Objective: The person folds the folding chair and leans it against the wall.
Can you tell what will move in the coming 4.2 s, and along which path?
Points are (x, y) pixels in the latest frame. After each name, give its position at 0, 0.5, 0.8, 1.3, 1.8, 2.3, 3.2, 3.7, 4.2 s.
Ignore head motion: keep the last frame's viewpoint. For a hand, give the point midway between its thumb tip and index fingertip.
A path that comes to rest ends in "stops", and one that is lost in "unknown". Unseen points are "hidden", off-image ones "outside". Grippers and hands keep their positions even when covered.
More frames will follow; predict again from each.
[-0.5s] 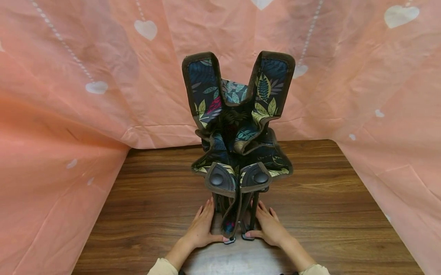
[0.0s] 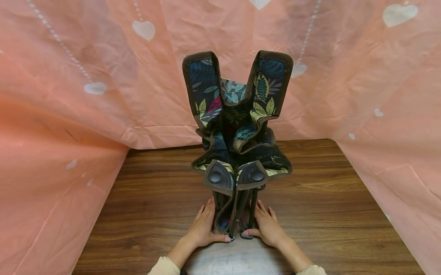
leaf-patterned folding chair: (237, 146) (234, 144) (232, 143) (231, 141) (231, 140) (234, 138) stops

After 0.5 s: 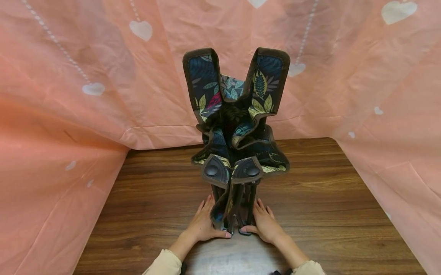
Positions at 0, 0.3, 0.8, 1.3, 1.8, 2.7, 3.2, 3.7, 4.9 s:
leaf-patterned folding chair: (235, 142) (234, 141) (232, 139) (233, 138) (235, 135) (236, 133) (236, 133) (236, 132) (234, 129)

